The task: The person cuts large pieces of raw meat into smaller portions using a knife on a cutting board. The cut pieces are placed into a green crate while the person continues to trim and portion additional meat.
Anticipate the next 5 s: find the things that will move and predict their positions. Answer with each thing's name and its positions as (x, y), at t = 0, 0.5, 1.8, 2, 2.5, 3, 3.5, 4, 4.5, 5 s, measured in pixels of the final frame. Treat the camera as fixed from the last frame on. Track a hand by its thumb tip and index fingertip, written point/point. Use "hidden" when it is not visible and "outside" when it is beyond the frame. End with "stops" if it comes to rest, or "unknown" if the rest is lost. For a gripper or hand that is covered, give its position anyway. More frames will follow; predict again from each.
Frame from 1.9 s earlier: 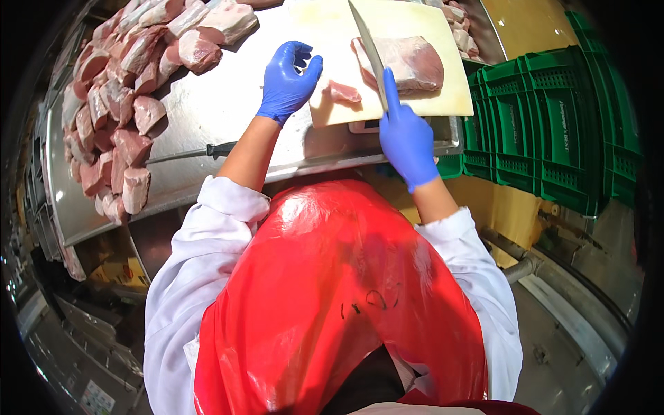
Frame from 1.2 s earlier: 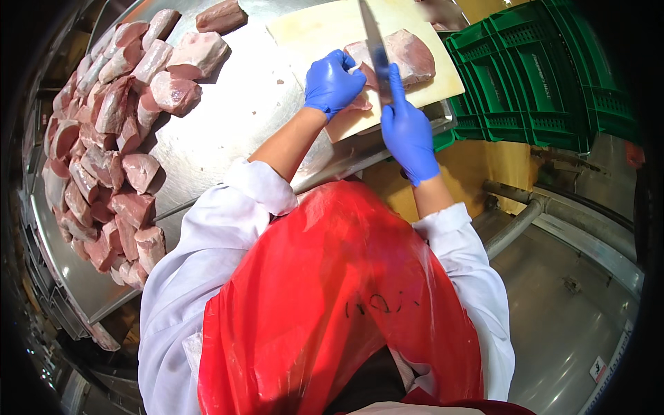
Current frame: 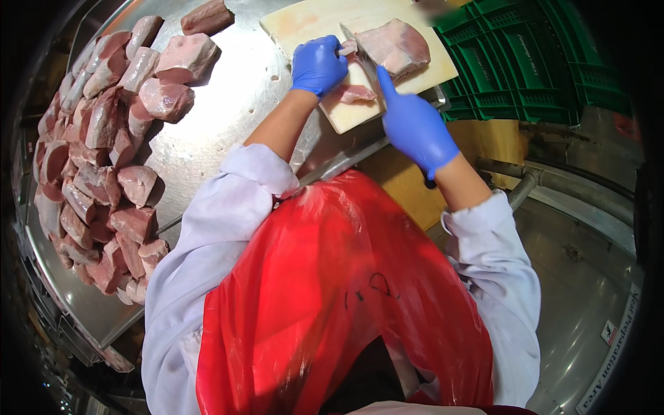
large knife with black handle: (373, 81) (460, 137) (474, 82) (472, 71) (466, 82) (486, 69) (468, 88) (473, 114) (476, 130) (482, 124)
oblong pink pork chunk: (393, 49) (393, 49) (393, 49) (396, 53) (357, 30) (160, 47) (144, 66) stops
thick pork chunk with white fat cap: (187, 57) (187, 57) (187, 57) (187, 57) (187, 57) (187, 57) (193, 47) (236, 74) (254, 111) (315, 137)
left hand: (340, 54)/(336, 51) (374, 109)/(374, 91) (307, 6)/(288, 3) (381, 52)/(348, 13) (347, 11)/outside (124, 67)/(138, 48) (212, 57)/(175, 42) (243, 92)/(207, 60) (227, 111)/(223, 102) (280, 111)/(290, 108)
right hand: (390, 111)/(388, 69) (477, 178)/(476, 140) (470, 103)/(471, 85) (468, 94)/(467, 78) (463, 101)/(464, 85) (480, 90)/(486, 74) (459, 118)/(468, 99) (459, 144)/(471, 126) (466, 151)/(473, 134) (476, 146)/(484, 129)

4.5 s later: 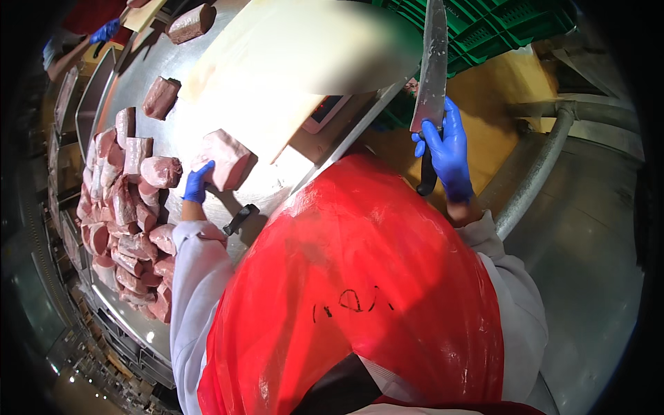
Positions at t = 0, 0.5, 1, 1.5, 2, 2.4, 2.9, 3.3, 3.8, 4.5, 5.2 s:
large knife with black handle: (431, 88) (451, 73) (425, 44) (446, 50) (428, 35) (429, 40) (242, 58) (298, 84) (277, 58) (268, 86) outside
thick pork chunk with white fat cap: (225, 159) (289, 157) (288, 162) (199, 199) (271, 55) (274, 54) stops
left hand: (210, 163)/(208, 155) (256, 143)/(266, 135) (263, 161)/(272, 147) (192, 223)/(193, 197) (240, 63)/(242, 61) (210, 67)/(199, 73) (198, 103)/(190, 106) (192, 132)/(180, 133) (280, 88)/(269, 92) (273, 97)/(271, 99) (240, 80)/(250, 77)
right hand: (423, 121)/(432, 94) (451, 104)/(458, 78) (434, 78)/(432, 52) (449, 82)/(449, 59) (436, 70)/(432, 46) (433, 72)/(427, 46) (264, 69)/(224, 42) (362, 82)/(308, 69) (316, 66)/(268, 43) (328, 85)/(280, 75) (319, 9)/outside

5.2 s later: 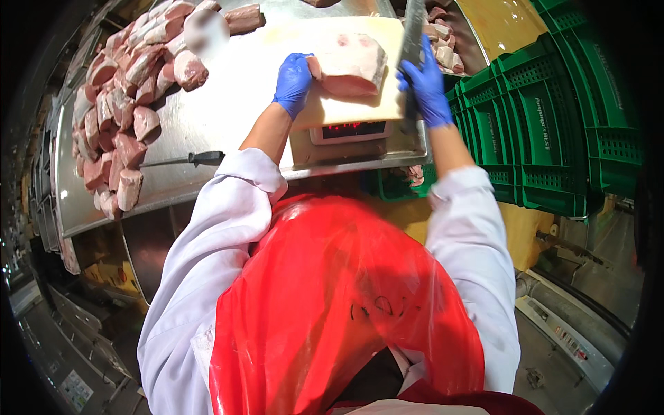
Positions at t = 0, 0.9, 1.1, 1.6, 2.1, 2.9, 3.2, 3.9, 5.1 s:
large knife with black handle: (411, 41) (347, 45) (331, 64) (379, 140) (340, 70) (313, 55) (321, 83) (346, 117) (481, 190)
small pink meat trimming: hidden hidden hidden hidden hidden (317, 93) (323, 97) (324, 97) (452, 107)
left hand: (306, 61)/(314, 66) (278, 22)/(275, 22) (259, 38)/(256, 41) (311, 74)/(298, 77) (321, 86)/(317, 91) (313, 93)/(307, 94) (315, 98)/(311, 99) (312, 96)/(308, 96) (459, 102)/(444, 89)
right hand: (403, 64)/(420, 37) (359, 81)/(360, 40) (354, 101)/(342, 62) (411, 177)/(397, 143) (359, 106)/(354, 68) (320, 91)/(325, 51) (335, 135)/(335, 92) (373, 173)/(356, 127) (467, 215)/(491, 194)

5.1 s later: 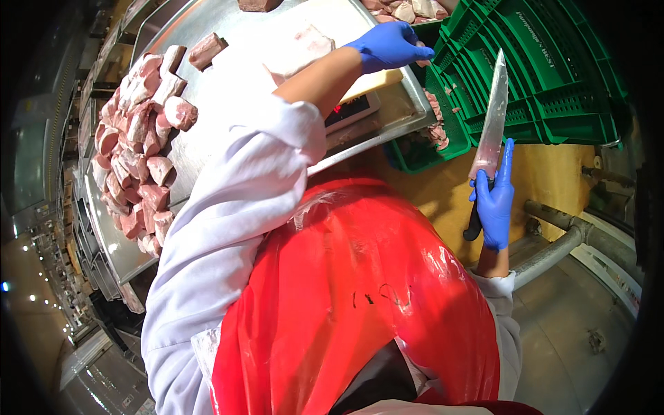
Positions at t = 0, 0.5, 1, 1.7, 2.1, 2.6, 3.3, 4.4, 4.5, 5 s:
large knife with black handle: (490, 140) (351, 59) (311, 9) (336, 124) (299, 68) (339, 115) (326, 118) (310, 64) (306, 54) (292, 105)
thin meat sliver: hidden hidden hidden hidden hidden (294, 92) (239, 72) hidden hidden hidden
left hand: (425, 47)/(408, 40) (276, 44)/(278, 42) (281, 92)/(282, 97) (266, 80)/(260, 83) (291, 92)/(286, 96) (281, 97)/(278, 101) (233, 74)/(235, 71) (287, 64)/(280, 58) (288, 64)/(284, 59) (277, 67)/(277, 65)
right hand: (481, 173)/(504, 142) (343, 73)/(349, 59) (308, 24)/(312, 9) (377, 175)/(360, 135) (329, 111)/(311, 70) (398, 163)/(358, 124) (355, 171)/(334, 125) (316, 102)/(323, 53) (311, 89)/(318, 43) (304, 160)/(300, 114)

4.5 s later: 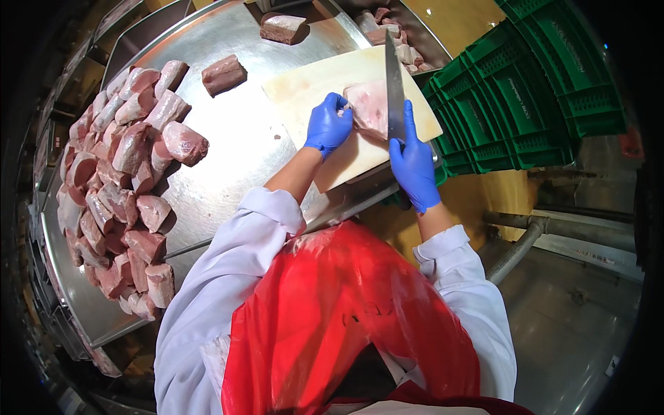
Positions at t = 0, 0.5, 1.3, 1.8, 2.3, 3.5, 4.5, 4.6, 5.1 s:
large knife with black handle: (395, 109) (366, 152) (351, 110) (349, 90) (382, 157) (438, 169) (458, 164) (449, 153) (444, 128)
left hand: (352, 110)/(342, 103) (337, 111)/(333, 107) (344, 108)/(340, 108) (338, 112)/(334, 111) (322, 111)/(318, 110) (335, 103)/(332, 105) (311, 118)/(287, 104) (301, 128)/(280, 115) (293, 96)/(283, 87)
right hand: (395, 142)/(409, 104) (379, 204)/(379, 162) (361, 161)/(364, 120) (357, 128)/(361, 92) (415, 211)/(399, 169) (447, 208)/(456, 169) (457, 192)/(462, 172) (453, 180)/(458, 160) (441, 152)/(444, 135)

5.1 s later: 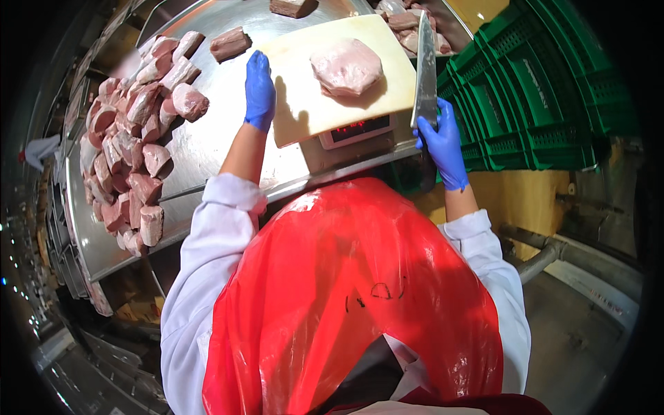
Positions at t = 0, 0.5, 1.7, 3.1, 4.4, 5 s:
large knife with black handle: (425, 93) (373, 63) (397, 114) (336, 98) (320, 57) (347, 78)
left hand: (262, 57)/(262, 51) (315, 47)/(323, 47) (335, 90)/(325, 92) (318, 93)/(311, 97) (321, 89)/(316, 89) (328, 102)/(323, 92)
right hand: (419, 118)/(427, 101) (364, 75)/(373, 64) (400, 154)/(410, 115) (360, 152)/(350, 110) (324, 84)/(328, 50) (361, 123)/(352, 75)

